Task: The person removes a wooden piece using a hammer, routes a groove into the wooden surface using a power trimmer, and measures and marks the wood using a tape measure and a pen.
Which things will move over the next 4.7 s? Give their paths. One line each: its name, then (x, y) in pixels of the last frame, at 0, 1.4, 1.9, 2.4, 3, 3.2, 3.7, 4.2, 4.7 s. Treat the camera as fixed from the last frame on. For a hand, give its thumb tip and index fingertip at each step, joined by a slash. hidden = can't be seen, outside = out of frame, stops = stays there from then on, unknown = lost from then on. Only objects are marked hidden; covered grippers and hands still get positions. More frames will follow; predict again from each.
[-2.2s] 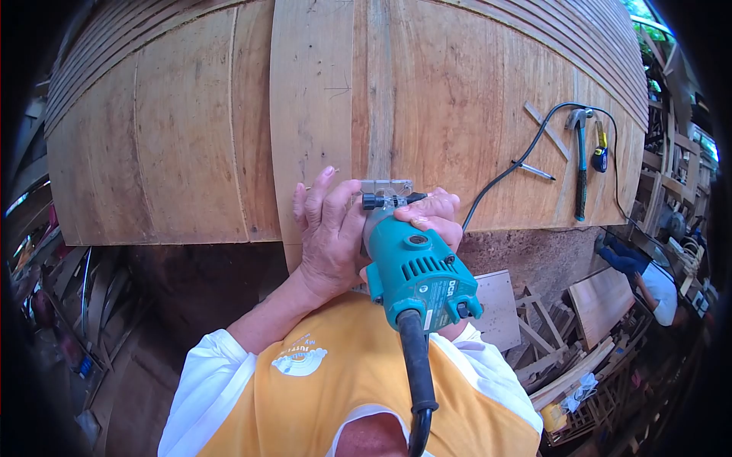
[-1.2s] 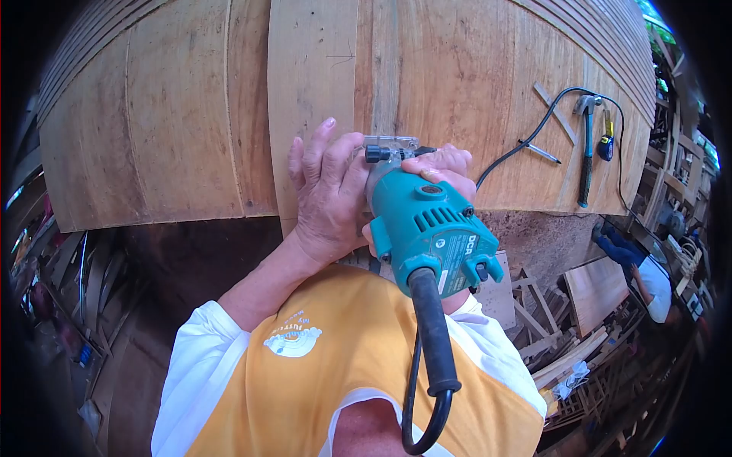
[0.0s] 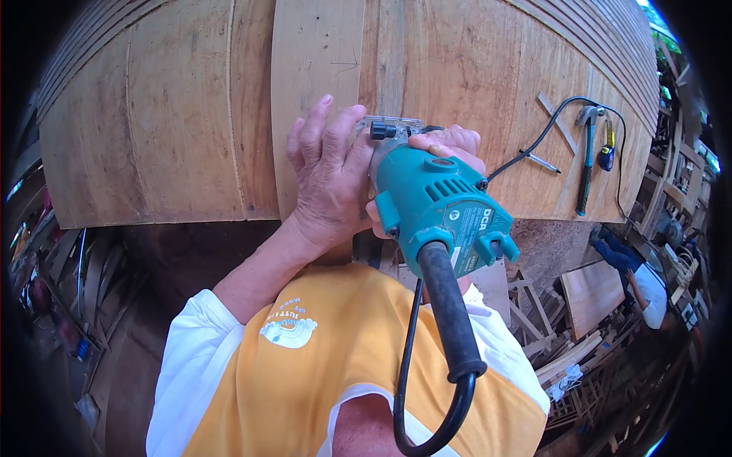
teal power trimmer: (430, 199) (445, 147) (449, 125) (455, 104) (455, 78) (455, 69) (455, 54) (459, 36) (464, 12)
left hand: (381, 181)/(370, 129) (382, 142)/(371, 86) (383, 113)/(380, 73) (386, 107)/(382, 55) (372, 93)/(378, 39) (373, 89)/(379, 33) (374, 76)/(381, 20) (383, 62)/(384, 19) (384, 42)/(387, 3)
right hand: (401, 168)/(414, 146) (396, 103)/(413, 84) (370, 130)/(424, 63) (367, 107)/(418, 45) (358, 79)/(422, 18) (367, 73)/(433, 15) (365, 62)/(427, 10) (385, 43)/(442, 1) (382, 17)/outside

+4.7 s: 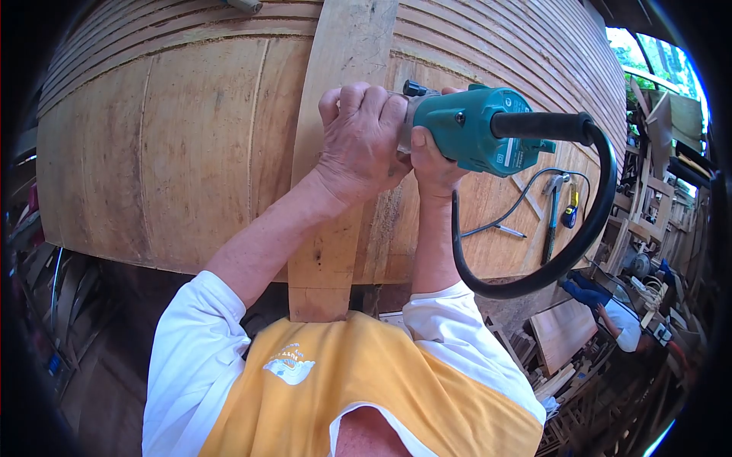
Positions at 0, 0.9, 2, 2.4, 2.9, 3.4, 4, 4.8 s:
teal power trimmer: (467, 128) (477, 90) (464, 80) (458, 72) (448, 62) (450, 54) (448, 52) (462, 62)
left hand: (396, 143)/(406, 111) (409, 118)/(405, 75) (406, 94)/(401, 71) (418, 93)/(389, 78) (393, 89)/(393, 71) (401, 92)/(396, 62) (408, 88)/(404, 45) (408, 96)/(408, 42)
right hand: (404, 130)/(469, 90) (416, 86)/(472, 58) (418, 93)/(477, 50) (429, 101)/(479, 45) (435, 98)/(477, 37) (435, 87)/(476, 36) (431, 77)/(481, 32) (427, 81)/(480, 41)

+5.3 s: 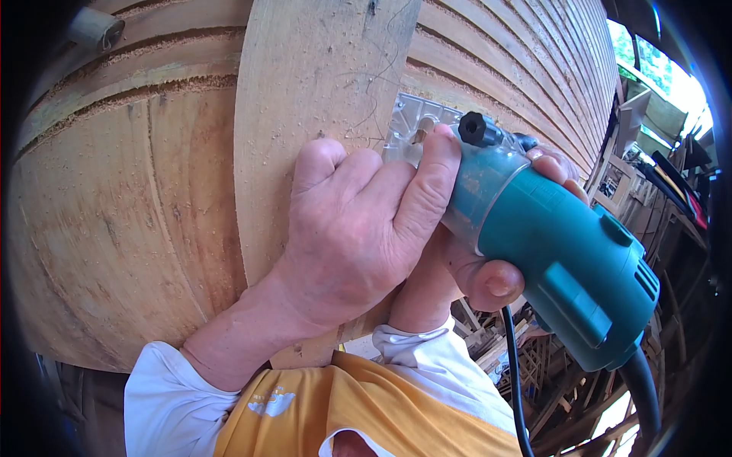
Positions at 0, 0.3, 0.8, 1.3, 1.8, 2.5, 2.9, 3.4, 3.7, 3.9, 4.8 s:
teal power trimmer: (542, 235) (544, 240) (546, 243) (546, 240) (554, 233) (537, 216) (529, 198) (532, 194) (531, 190) (531, 191) (537, 191)
left hand: (423, 199)/(448, 122) (422, 204)/(456, 126) (421, 208)/(463, 132) (419, 204)/(448, 131) (425, 194)/(454, 123) (418, 214)/(432, 153) (426, 191)/(441, 137) (433, 198)/(438, 136) (435, 197)/(440, 131) (431, 195)/(445, 143) (412, 208)/(449, 124)
right hand: (493, 287)/(582, 182) (510, 279)/(591, 183) (503, 272)/(582, 181) (498, 283)/(588, 181) (515, 270)/(591, 179) (518, 317)/(606, 184) (497, 309)/(593, 172) (505, 305)/(596, 167) (506, 308)/(594, 161) stops

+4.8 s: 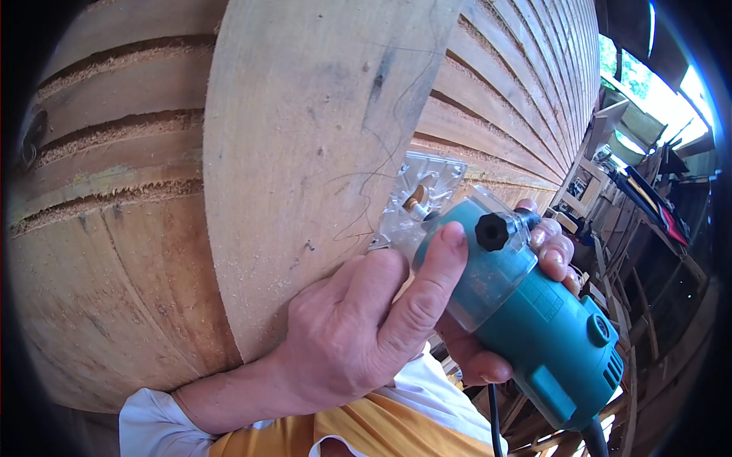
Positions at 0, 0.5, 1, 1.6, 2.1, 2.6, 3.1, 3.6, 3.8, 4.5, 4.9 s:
teal power trimmer: (522, 306) (521, 308) (514, 320) (510, 324) (514, 327) (524, 321) (517, 305) (522, 303) (523, 301) (526, 295) (523, 289)
left hand: (398, 287)/(449, 232) (405, 282)/(463, 221) (403, 297)/(454, 232) (397, 301)/(446, 241) (402, 293)/(457, 240) (402, 283)/(472, 236) (393, 289)/(420, 238) (403, 275)/(428, 222) (403, 275)/(428, 222) (406, 279)/(429, 219) (403, 279)/(423, 220)
right hand: (478, 392)/(583, 283) (474, 392)/(584, 280) (466, 403)/(577, 292) (448, 400)/(564, 295) (462, 400)/(569, 299) (472, 390)/(579, 294) (493, 381)/(582, 293) (495, 387)/(588, 283) (498, 382)/(583, 276) (508, 386)/(594, 276) (505, 387)/(601, 280)

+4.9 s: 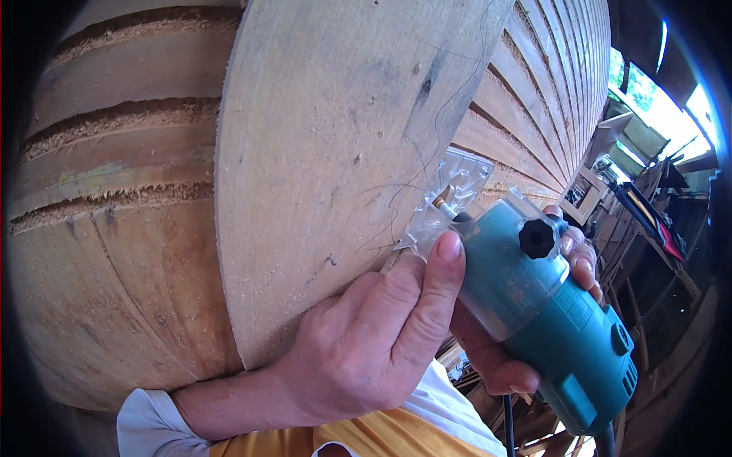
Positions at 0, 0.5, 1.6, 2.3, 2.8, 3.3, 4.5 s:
teal power trimmer: (542, 311) (543, 308) (559, 337) (514, 359) (440, 406) (380, 431) (381, 427)
left hand: (419, 292)/(450, 237) (418, 294)/(447, 241) (392, 353)/(418, 314) (426, 329)/(431, 269) unknown
right hand: (516, 402)/(613, 304) (501, 408)/(609, 293) (549, 411)/(612, 315) (509, 403)/(550, 350) unknown

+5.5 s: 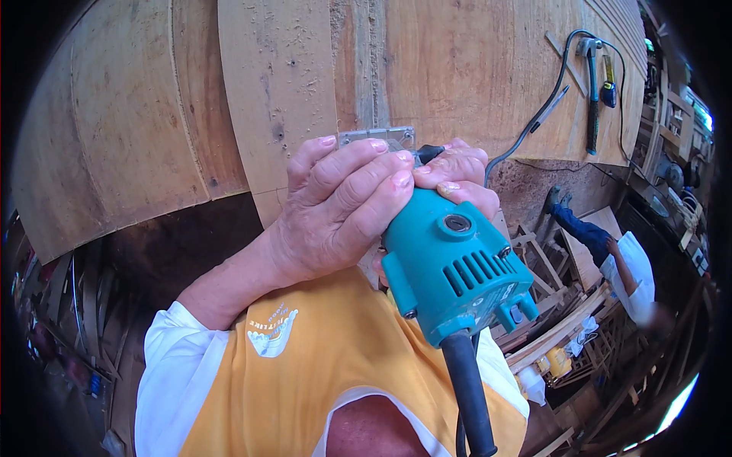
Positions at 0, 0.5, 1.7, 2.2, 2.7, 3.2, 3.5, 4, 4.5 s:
teal power trimmer: (448, 251) (453, 232) (463, 196) (482, 126) (490, 20) outside outside hidden hidden
left hand: (386, 202)/(405, 184) (386, 181)/(405, 160) (391, 155)/(408, 110) (402, 107)/(408, 40) (387, 37)/outside outside unknown
right hand: (406, 213)/(443, 192) (410, 190)/(446, 165) (375, 187)/(445, 106) (389, 158)/(449, 44) (370, 50)/outside outside outside unknown

